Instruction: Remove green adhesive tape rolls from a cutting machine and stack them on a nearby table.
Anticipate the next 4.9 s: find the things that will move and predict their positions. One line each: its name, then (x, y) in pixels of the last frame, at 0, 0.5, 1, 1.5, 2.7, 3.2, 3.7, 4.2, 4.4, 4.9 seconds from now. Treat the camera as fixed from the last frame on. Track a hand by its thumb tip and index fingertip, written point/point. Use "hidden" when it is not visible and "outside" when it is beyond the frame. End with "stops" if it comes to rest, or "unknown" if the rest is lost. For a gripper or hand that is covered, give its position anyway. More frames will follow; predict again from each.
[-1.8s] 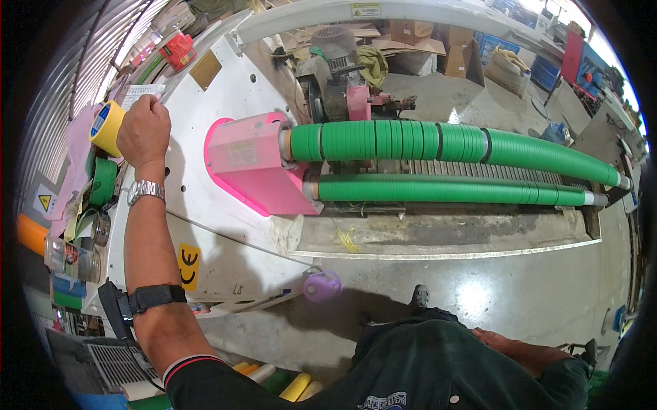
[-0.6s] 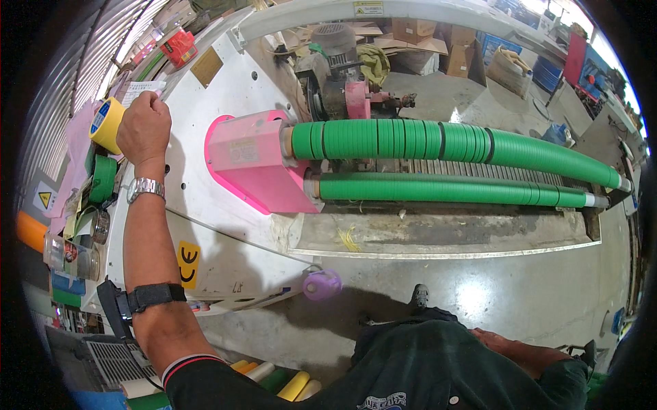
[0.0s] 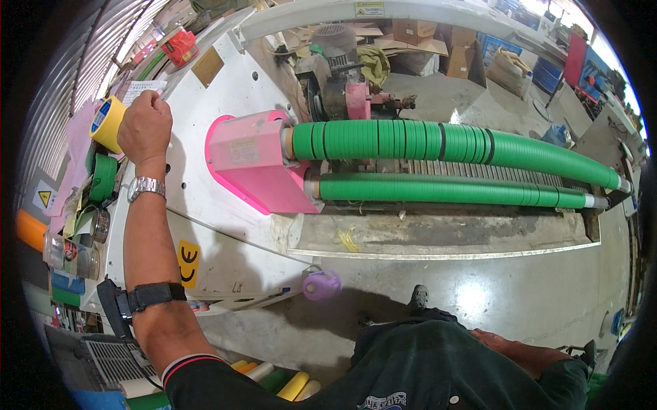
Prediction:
right hand: (469, 359)/(460, 338) (469, 360)/(460, 337) (468, 359)/(460, 337) (468, 359)/(460, 337) (467, 361)/(460, 337) (468, 360)/(460, 336) (475, 347)/(466, 327) (485, 328)/(475, 318) (484, 331)/(475, 310) (482, 330)/(489, 317)

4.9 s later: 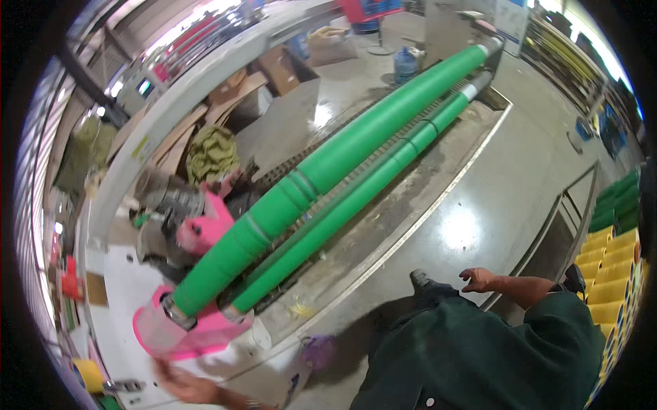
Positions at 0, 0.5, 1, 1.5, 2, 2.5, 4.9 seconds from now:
long stack of green tape rolls: (395, 111) (395, 111) (395, 111) (427, 115) (461, 86) (470, 80) (540, 110)
left hand: (170, 363)/(156, 355) (374, 173)/(365, 172) (357, 144)/(349, 140) (396, 141)/(363, 141) (423, 111)/(408, 110) (428, 94)/(410, 110) (600, 139)/(593, 136)
right hand: (463, 292)/(462, 275) (500, 246)/(498, 233) (514, 180)/(512, 173) (500, 69)/(495, 71) (497, 53)/(487, 55) (502, 51)/(490, 55) (495, 17)/(487, 17)

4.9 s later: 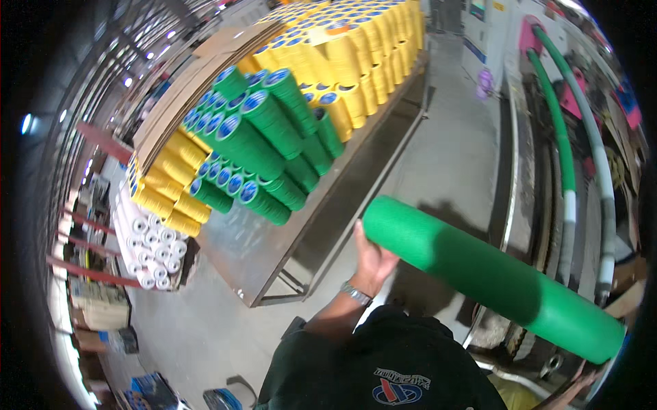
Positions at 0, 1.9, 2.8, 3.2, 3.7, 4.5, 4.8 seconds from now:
long stack of green tape rolls: (488, 275) (182, 163) (195, 229) (233, 206) (217, 201) (225, 203) (229, 205)
short stack of green tape rolls: hidden hidden hidden hidden hidden (201, 206) (244, 241)
narrow green tape ring: hidden hidden hidden hidden hidden (174, 188) (220, 224)
left hand: (355, 219)/(392, 209) (218, 198)/(198, 194) (243, 233)/(231, 232) (254, 222)/(245, 216) (226, 204)/(208, 196) (204, 204)/(189, 201) (241, 236)/(238, 231)

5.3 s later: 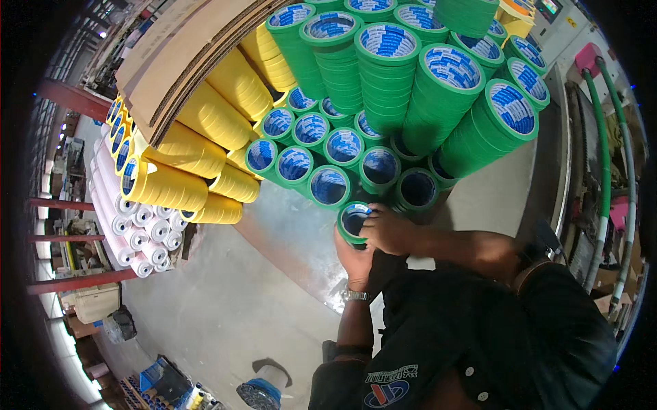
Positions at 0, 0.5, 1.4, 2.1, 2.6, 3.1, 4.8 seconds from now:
long stack of green tape rolls: (330, 188) (321, 187) (318, 196) hidden hidden hidden hidden
long stack of green tape rolls: (604, 149) (604, 149) (604, 149) (604, 149) (604, 149) (604, 149) (619, 174)
narrow green tape ring: (356, 221) (462, 248) (515, 287) (508, 283) (552, 395) hidden hidden
left hand: (375, 238)/(340, 220) (336, 204)/(326, 191) (316, 210)/(304, 206) (441, 205)/(445, 197) (486, 238)/(482, 228) (505, 167)/(501, 165) (587, 154)/(588, 150)
right hand: (371, 246)/(368, 242) (467, 271)/(462, 256) (509, 296)/(510, 293) (504, 293)/(503, 293) (542, 401)/(539, 401) (598, 248)/(605, 246) (582, 258)/(585, 263)

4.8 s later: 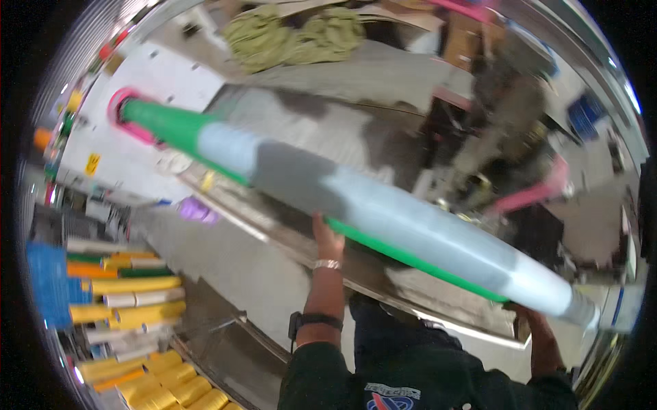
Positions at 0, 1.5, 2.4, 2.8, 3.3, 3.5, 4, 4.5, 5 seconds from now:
long stack of green tape rolls: (406, 258) (569, 320) (527, 401) outside hidden hidden hidden hidden hidden
narrow green tape ring: hidden hidden hidden hidden hidden hidden hidden outside (508, 388)
left hand: (333, 220)/(323, 207) (512, 297)/(512, 288) outside outside outside outside unknown
right hand: (505, 302)/(513, 279) (576, 328)/(573, 321) (618, 305)/(613, 293) outside unknown

